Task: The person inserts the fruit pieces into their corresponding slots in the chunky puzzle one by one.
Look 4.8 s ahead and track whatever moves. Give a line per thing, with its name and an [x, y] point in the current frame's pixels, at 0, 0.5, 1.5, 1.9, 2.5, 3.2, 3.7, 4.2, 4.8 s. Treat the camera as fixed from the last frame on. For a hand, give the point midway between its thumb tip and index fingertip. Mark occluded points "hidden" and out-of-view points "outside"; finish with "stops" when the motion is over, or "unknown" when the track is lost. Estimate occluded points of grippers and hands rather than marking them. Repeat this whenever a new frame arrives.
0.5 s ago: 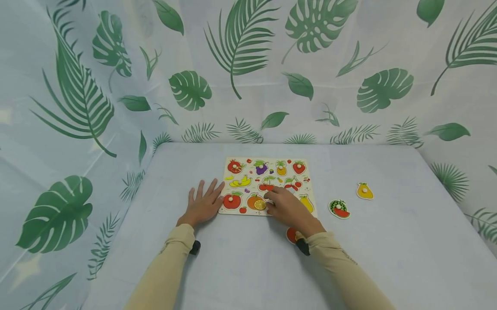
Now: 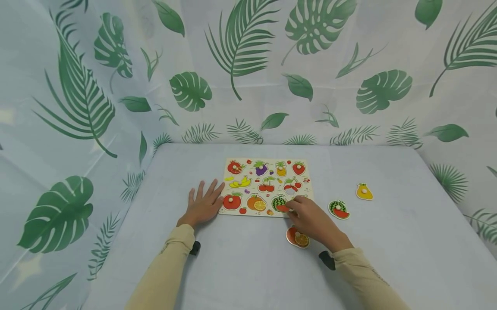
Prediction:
orange fruit puzzle piece: [297, 237] [297, 237] [297, 237] [295, 234] [287, 220] [265, 206] [256, 201] stops
right hand: [293, 213] [305, 227] [302, 237] [302, 234] [293, 219] [271, 204] [263, 199] [260, 200] [261, 202]

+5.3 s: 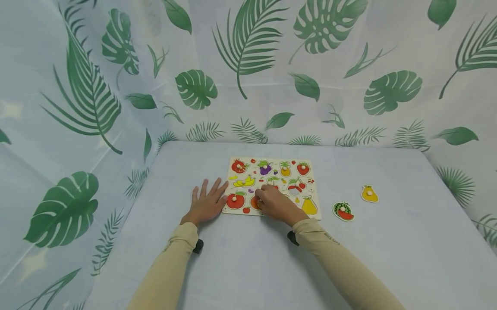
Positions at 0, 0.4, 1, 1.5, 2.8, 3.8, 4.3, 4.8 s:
watermelon puzzle piece: [343, 211] [343, 211] [343, 211] hidden [344, 211] [322, 204] [301, 202] [286, 203]
right hand: [265, 202] [271, 201] [303, 194] [333, 197] [348, 211] [327, 202] [306, 201] [292, 202]

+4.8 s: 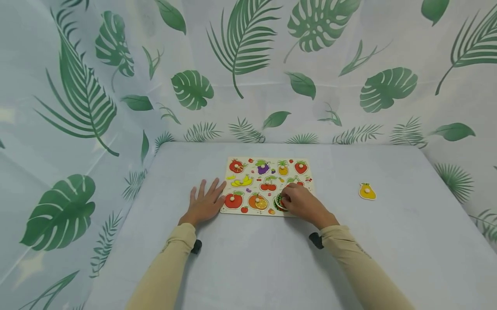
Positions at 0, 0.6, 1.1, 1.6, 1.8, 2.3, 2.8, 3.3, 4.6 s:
right hand: [290, 201] [286, 203] [287, 203] [287, 203] [287, 203] [287, 203] [287, 203] [287, 203] [319, 195]

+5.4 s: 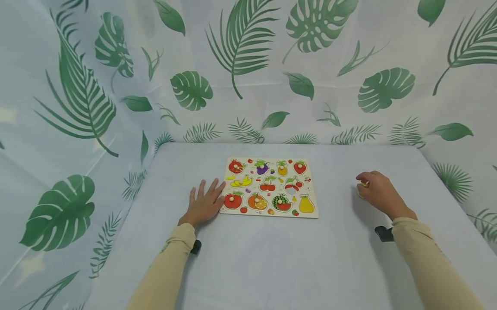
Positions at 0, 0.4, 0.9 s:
right hand: [365, 183] [376, 184] [373, 191]

